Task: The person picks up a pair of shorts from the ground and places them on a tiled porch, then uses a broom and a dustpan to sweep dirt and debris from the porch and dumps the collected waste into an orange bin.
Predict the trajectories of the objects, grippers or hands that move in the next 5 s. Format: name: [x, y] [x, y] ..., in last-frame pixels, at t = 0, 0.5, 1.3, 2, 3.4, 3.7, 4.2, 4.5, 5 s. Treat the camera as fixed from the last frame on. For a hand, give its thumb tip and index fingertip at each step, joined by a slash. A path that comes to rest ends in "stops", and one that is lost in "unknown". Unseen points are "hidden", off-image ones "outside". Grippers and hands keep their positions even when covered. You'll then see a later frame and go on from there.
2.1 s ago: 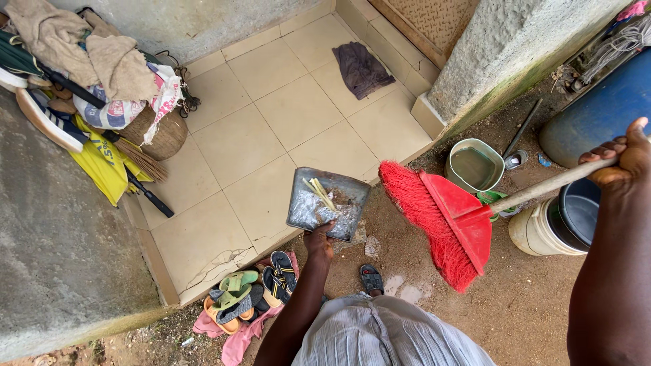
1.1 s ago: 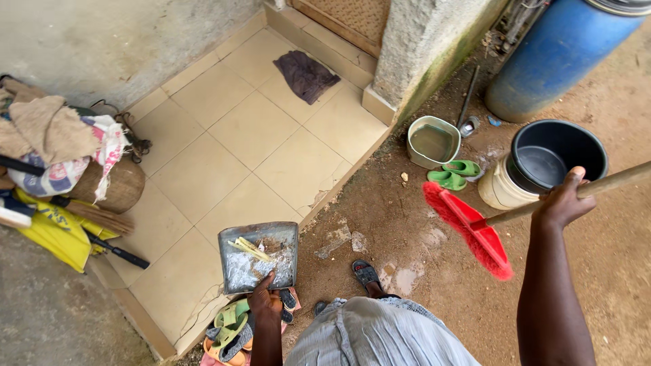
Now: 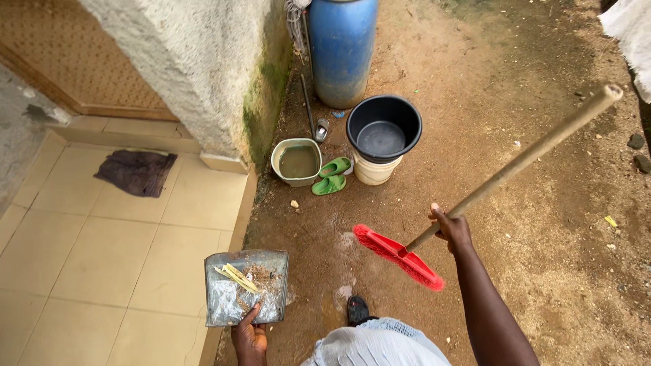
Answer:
gray metal dustpan: [246, 287] [314, 219] [376, 151] [386, 105] [367, 29] [380, 16] outside outside outside
red broom with wooden handle: [422, 239] [446, 211] [460, 169] [472, 90] [431, 17] [434, 2] outside outside outside
left hand: [258, 306]/[244, 301] [315, 236]/[307, 228] [366, 162]/[363, 157] [378, 115]/[375, 109] [363, 33]/[358, 34] [376, 20]/[370, 20] outside outside outside
right hand: [434, 210]/[434, 218] [494, 202]/[487, 206] [534, 184]/[518, 191] [491, 88]/[490, 91] [464, 23]/[458, 25] [467, 7]/[462, 9] outside outside outside

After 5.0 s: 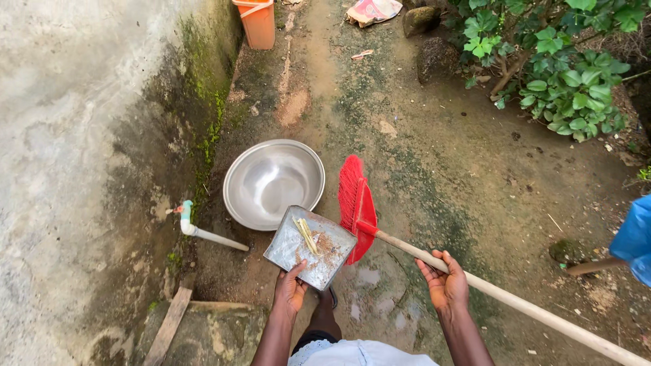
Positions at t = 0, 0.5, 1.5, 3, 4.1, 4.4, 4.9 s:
gray metal dustpan: [310, 247] [312, 218] [310, 137] [254, 81] [245, 55] stops
red broom with wooden handle: [387, 238] [379, 215] [365, 121] [302, 57] [282, 41] [276, 36] [271, 31]
left hand: [304, 265]/[298, 255] [306, 234]/[299, 226] [299, 145]/[301, 144] [246, 86]/[254, 90] [248, 65]/[241, 65] [245, 61]/[239, 55] [242, 61]/[237, 60]
right hand: [448, 256]/[439, 256] [438, 229]/[426, 231] [412, 122]/[403, 126] [331, 53]/[328, 54] [301, 35]/[300, 36] [295, 29]/[294, 31] [287, 24]/[288, 27]

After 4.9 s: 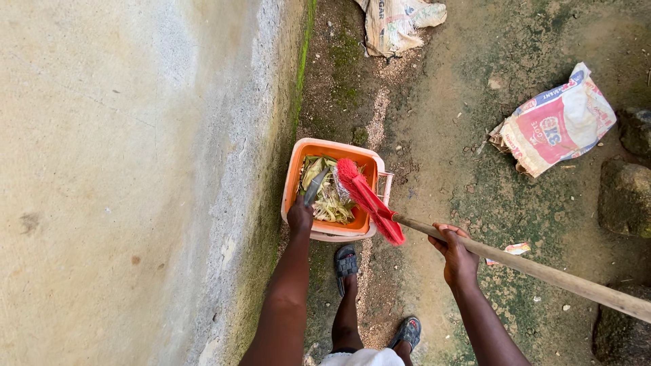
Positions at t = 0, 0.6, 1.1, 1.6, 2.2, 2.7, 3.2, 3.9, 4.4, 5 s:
gray metal dustpan: [315, 185] [297, 177] [300, 181] [299, 185] [296, 158] [299, 140] [268, 141] [305, 142] [353, 161] [329, 179]
red broom with wooden handle: [401, 220] [362, 214] [359, 204] [368, 185] [391, 193] [381, 190] [402, 192] [438, 205] [432, 213] [434, 216]
left hand: [311, 204]/[302, 197] [292, 187]/[283, 183] [298, 184]/[289, 177] [277, 181]/[273, 179] [272, 161]/[269, 154] [282, 143]/[277, 147] [255, 148]/[254, 144] [277, 136]/[271, 128] [323, 155]/[306, 143] [308, 163]/[301, 154]
right hand: [446, 228]/[442, 226] [384, 211]/[385, 206] [391, 200]/[391, 195] [403, 197]/[404, 191] [446, 198]/[447, 194] [421, 200]/[419, 198] [427, 202]/[425, 198] [548, 206]/[527, 205] [512, 233]/[493, 232] [532, 227]/[513, 227]

